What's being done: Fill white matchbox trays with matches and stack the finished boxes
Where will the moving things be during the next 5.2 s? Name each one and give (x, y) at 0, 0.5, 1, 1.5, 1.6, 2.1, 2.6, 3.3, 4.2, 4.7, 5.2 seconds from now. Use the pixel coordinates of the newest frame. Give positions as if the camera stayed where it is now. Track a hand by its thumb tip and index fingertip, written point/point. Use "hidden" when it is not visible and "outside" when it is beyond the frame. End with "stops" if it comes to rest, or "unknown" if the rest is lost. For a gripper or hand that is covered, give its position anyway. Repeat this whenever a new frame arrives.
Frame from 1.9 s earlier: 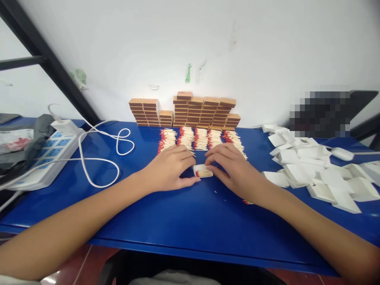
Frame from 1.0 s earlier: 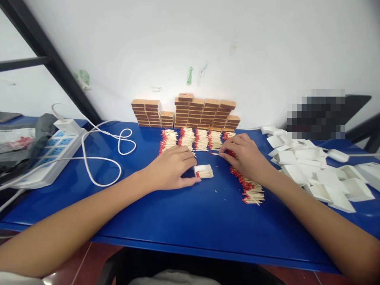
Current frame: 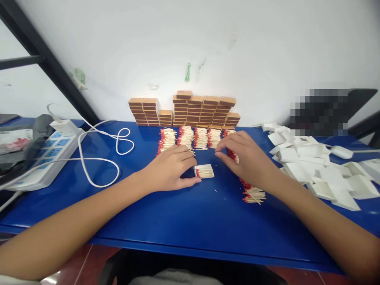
red-tipped match: hidden (214, 148) (210, 161) hidden hidden hidden hidden hidden hidden hidden hidden
red-tipped match: hidden hidden hidden hidden hidden hidden (215, 152) (214, 155) (217, 151) (216, 151) (203, 166)
right hand: (217, 153)/(216, 155) (220, 151)/(219, 151) (214, 159)/(215, 163) (219, 151)/(216, 151) (221, 150)/(217, 147) (220, 150)/(217, 148) (218, 152)/(220, 155) (216, 153)/(218, 156) (219, 149)/(220, 151) (219, 148)/(220, 151) (207, 164)/(207, 168)

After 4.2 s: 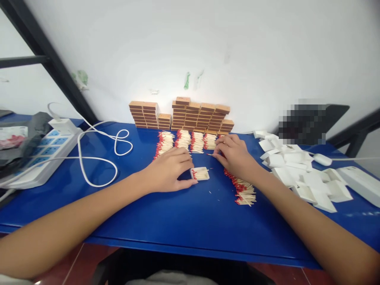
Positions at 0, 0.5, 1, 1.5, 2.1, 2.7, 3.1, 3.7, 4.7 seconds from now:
red-tipped match: (212, 155) (211, 155) (199, 168) hidden hidden hidden hidden hidden hidden
right hand: (214, 153)/(215, 155) (214, 153)/(215, 156) (202, 167)/(202, 171) (202, 169)/(202, 173) (200, 156)/(201, 157) (201, 159)/(204, 163) (203, 158)/(206, 162) (200, 160)/(199, 160) (203, 156)/(205, 160)

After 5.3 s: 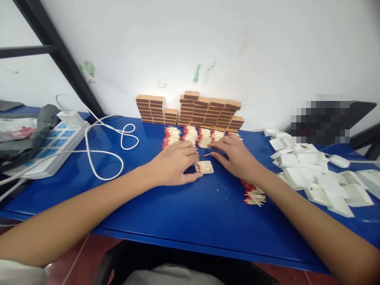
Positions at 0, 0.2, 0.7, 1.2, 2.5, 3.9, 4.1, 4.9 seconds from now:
right hand: (212, 152)/(207, 149) (211, 153)/(207, 150) (210, 153)/(208, 153) (212, 154)/(215, 158) (213, 152)/(214, 156) (208, 154)/(203, 149) (208, 153)/(203, 149) (209, 153)/(210, 155)

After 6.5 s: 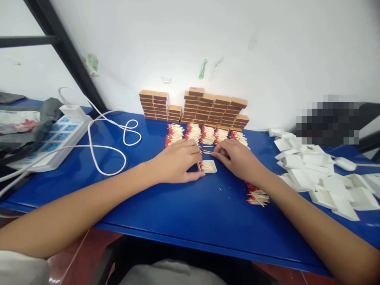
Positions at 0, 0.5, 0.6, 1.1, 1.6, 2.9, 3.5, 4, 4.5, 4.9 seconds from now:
red-tipped match: (208, 153) (209, 161) (208, 163) hidden hidden hidden hidden hidden hidden hidden
red-tipped match: hidden hidden hidden hidden hidden (222, 146) (221, 149) (207, 163) hidden hidden
right hand: (213, 153)/(217, 157) (215, 160)/(219, 164) (213, 163)/(215, 166) (212, 152)/(210, 150) (212, 152)/(214, 154) (225, 147)/(226, 149) (226, 148)/(228, 152) (210, 161)/(212, 164) (225, 146)/(224, 147) (223, 149)/(224, 150)

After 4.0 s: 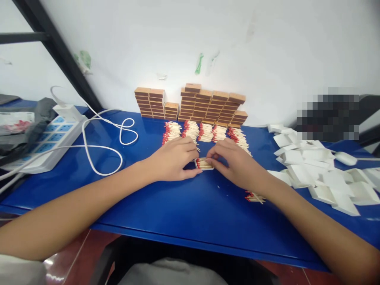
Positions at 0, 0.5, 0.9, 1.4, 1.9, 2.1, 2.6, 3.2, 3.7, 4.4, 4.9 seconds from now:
red-tipped match: hidden hidden hidden (219, 145) (218, 146) (219, 147) (205, 163) (206, 161) hidden hidden hidden
right hand: (208, 158)/(210, 162) (223, 144)/(223, 144) (221, 146)/(223, 147) (222, 145)/(218, 145) (222, 146)/(222, 148) (222, 146)/(225, 150) (210, 162)/(210, 166) (211, 160)/(213, 164) (214, 158)/(206, 160) (287, 128)/(286, 132) (239, 111)/(246, 119)

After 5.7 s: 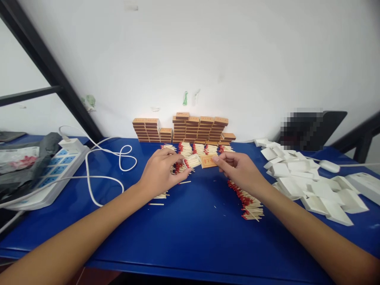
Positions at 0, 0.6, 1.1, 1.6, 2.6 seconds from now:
brown matchbox sleeve: (209, 161) (210, 162) (209, 163) (198, 165) hidden
left hand: (190, 168)/(184, 160) (191, 170)/(186, 162) (193, 175)/(191, 162) (195, 176)/(190, 159) (159, 128)/(162, 126)
right hand: (208, 157)/(219, 169) (210, 157)/(222, 171) (212, 156)/(216, 165) (205, 170)/(199, 152) (215, 155)/(212, 152)

